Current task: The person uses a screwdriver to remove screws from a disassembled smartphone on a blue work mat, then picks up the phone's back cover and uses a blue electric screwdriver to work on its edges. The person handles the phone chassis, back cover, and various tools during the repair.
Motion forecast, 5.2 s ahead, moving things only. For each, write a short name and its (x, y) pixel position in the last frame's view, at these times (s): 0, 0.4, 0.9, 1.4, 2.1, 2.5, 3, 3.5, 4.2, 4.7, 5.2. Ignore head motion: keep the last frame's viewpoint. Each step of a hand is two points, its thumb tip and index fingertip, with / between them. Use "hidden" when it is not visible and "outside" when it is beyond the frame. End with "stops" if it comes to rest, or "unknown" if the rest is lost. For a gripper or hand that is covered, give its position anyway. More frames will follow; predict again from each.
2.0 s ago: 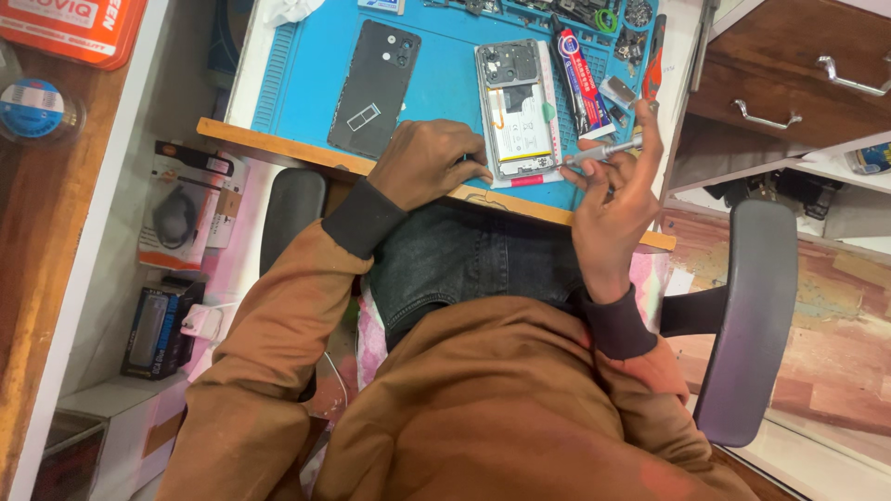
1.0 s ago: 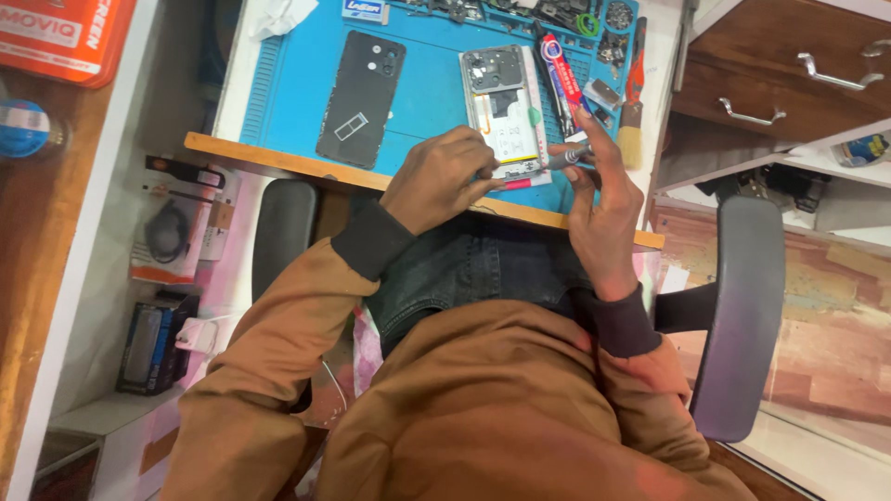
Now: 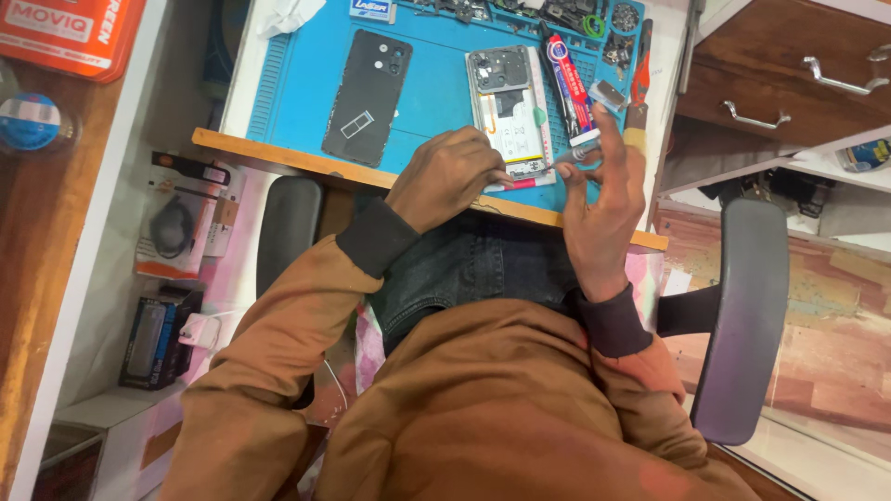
silver precision screwdriver: (582, 156) (596, 151) (564, 157) (557, 160) (575, 153) (565, 158) (559, 160) (547, 167) (549, 163) (552, 157) (487, 125)
left hand: (507, 182)/(495, 173) (507, 185)/(494, 172) (506, 181)/(500, 169) (512, 182)/(508, 166) (505, 185)/(505, 157) (506, 185)/(504, 157) (503, 186)/(499, 163) (505, 182)/(496, 160) (458, 124)/(448, 120) (435, 88)/(422, 86) (417, 79)/(404, 77)
right hand: (568, 166)/(602, 115) (576, 151)/(641, 110) (541, 162)/(612, 118) (533, 167)/(605, 123) (557, 157)/(607, 106) (554, 163)/(591, 106) (551, 167)/(580, 112) (552, 176)/(552, 125) (539, 171)/(548, 124) (549, 165)/(567, 116) (477, 135)/(505, 65)

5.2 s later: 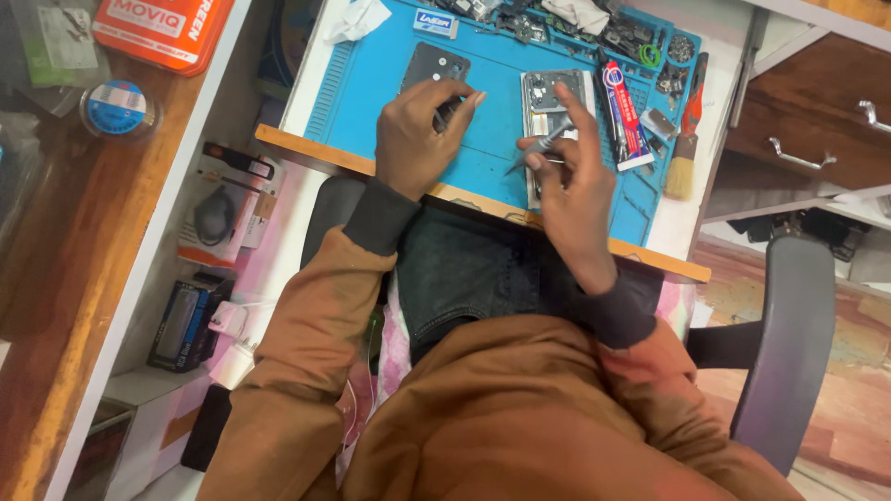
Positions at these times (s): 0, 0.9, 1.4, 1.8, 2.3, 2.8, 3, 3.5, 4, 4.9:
silver precision screwdriver: (543, 143) (627, 48) (592, 55) (594, 60) stops
left hand: (481, 95)/(468, 92) (544, 126)/(535, 64) (548, 125)/(530, 49) (549, 126)/(532, 62) stops
right hand: (532, 152)/(567, 88) (612, 47)/(663, 6) (575, 53)/(622, 13) (577, 63)/(629, 19) (580, 66)/(628, 18) (577, 72)/(626, 26) stops

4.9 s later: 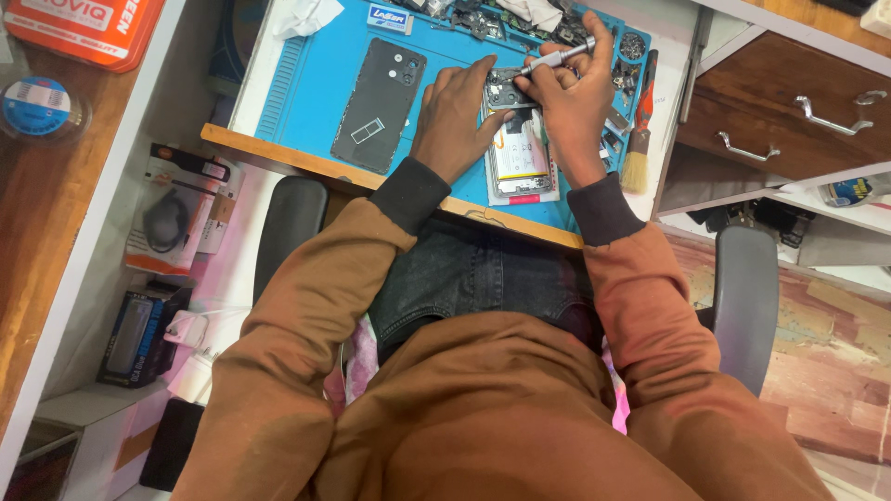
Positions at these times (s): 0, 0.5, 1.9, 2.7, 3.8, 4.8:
silver precision screwdriver: (555, 57) (553, 57) (519, 55) (513, 49) stops
black phone back cover: (379, 106) (379, 106) (379, 106) (379, 106) (384, 87) (347, 48)
small SIM card tray: (368, 131) (368, 131) (368, 131) (368, 131) (377, 130) (396, 146)
left hand: (510, 119)/(490, 55) (510, 120)/(491, 57) (507, 118)/(488, 58) (505, 120)/(487, 59) (403, 77)/(360, 55) (284, 6)/outside
right hand: (538, 65)/(588, 15) (538, 65)/(586, 16) (520, 70)/(538, 1) (514, 52)/outside (528, 58)/(509, 6) (529, 65)/(506, 3)

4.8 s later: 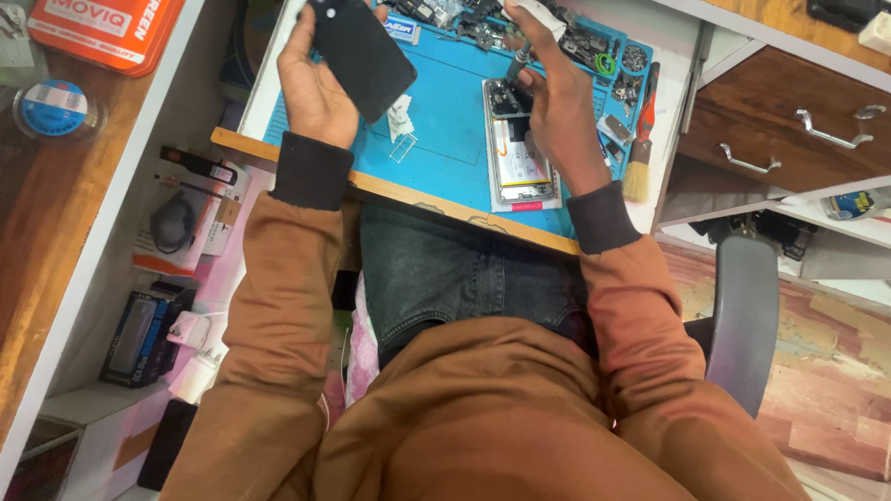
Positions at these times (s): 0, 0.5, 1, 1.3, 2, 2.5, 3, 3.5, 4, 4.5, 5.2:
silver precision screwdriver: (518, 61) (521, 56) (504, 79) (433, 124) (435, 166) (435, 166) hidden hidden hidden hidden hidden
black phone back cover: (359, 53) (359, 46) (358, 50) (358, 50) (390, 71) (405, 91) (474, 111) (460, 92) (478, 122) (473, 123) (464, 125)
blue electric screwdriver: hidden hidden hidden hidden hidden (788, 0) (558, 265) (536, 287) (531, 287) stops
left hand: (299, 11)/outside (337, 14)/outside (342, 15)/outside (363, 20)/(373, 9) (316, 24)/outside (372, 29)/(419, 45) (462, 81)/(497, 39) (437, 88)/(468, 24) (467, 121)/(496, 62) (464, 110)/(496, 60) (458, 114)/(510, 68)
right hand: (537, 73)/(516, 12) (525, 65)/(516, 6) (494, 92)/(523, 22) (426, 142)/(429, 97) outside outside (553, 241)/(530, 221) (523, 273)/(504, 247) (516, 276)/(502, 247) (508, 273)/(496, 249) (512, 269)/(502, 242)

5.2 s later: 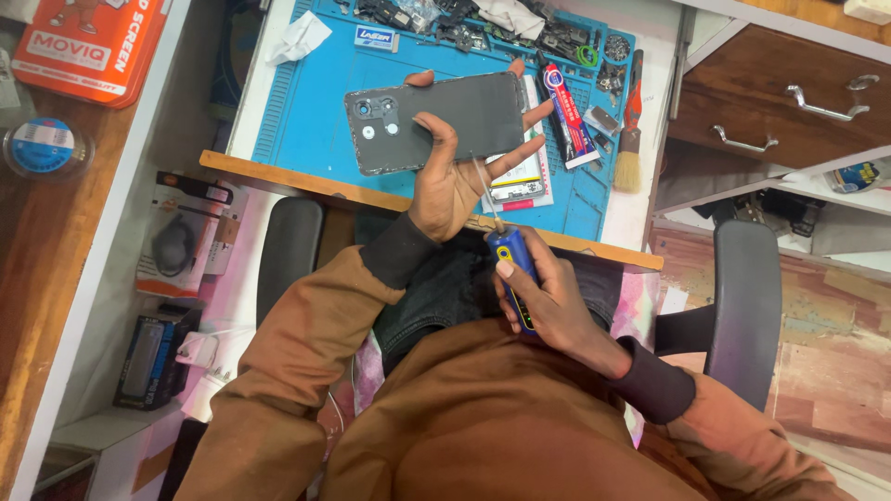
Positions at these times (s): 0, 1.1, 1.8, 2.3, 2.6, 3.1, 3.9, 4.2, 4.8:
blue electric screwdriver: (515, 277) (508, 284) (510, 283) (514, 281) (521, 275) (520, 271) (533, 261) stops
left hand: (429, 111)/(478, 61) (433, 114)/(490, 68) (440, 116)/(466, 67) (470, 110)/(497, 68) (464, 100)/(452, 54) (490, 113)/(467, 59) (483, 111)/(477, 58) stops
right hand: (501, 262)/(491, 236) (492, 270)/(481, 245) (495, 269)/(483, 244) (498, 264)/(488, 240) (507, 255)/(498, 232) (505, 260)/(497, 230) (515, 248)/(513, 217) (507, 255)/(501, 225) (509, 251)/(502, 224)

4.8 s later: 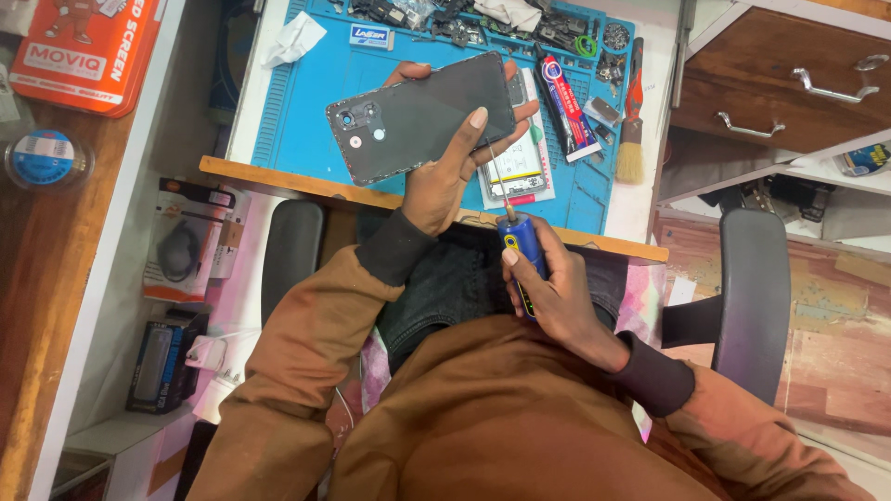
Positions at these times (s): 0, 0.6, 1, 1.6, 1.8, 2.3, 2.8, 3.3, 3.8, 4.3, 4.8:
black phone back cover: (420, 118) (419, 118) (420, 118) (412, 116) (412, 114) (410, 109) (400, 103) stops
blue electric screwdriver: (525, 263) (527, 261) (527, 261) (537, 249) (540, 245) (547, 240) (543, 242) (540, 240) (547, 233) stops
left hand: (480, 112)/(473, 60) (482, 117)/(462, 60) (489, 122)/(486, 64) (499, 137)/(469, 62) (479, 112)/(468, 61) (465, 107)/(442, 58) (478, 109)/(444, 47) (471, 102)/(465, 57) (476, 104)/(486, 56) (474, 106)/(492, 69) (471, 101)/(491, 67)
right hand: (507, 251)/(500, 223) (510, 249)/(504, 221) (510, 248)/(505, 221) (517, 239)/(515, 209) (522, 236)/(521, 200) (526, 229)/(526, 198) (525, 239)/(519, 202) (522, 241)/(520, 198) (525, 237)/(529, 194) stops

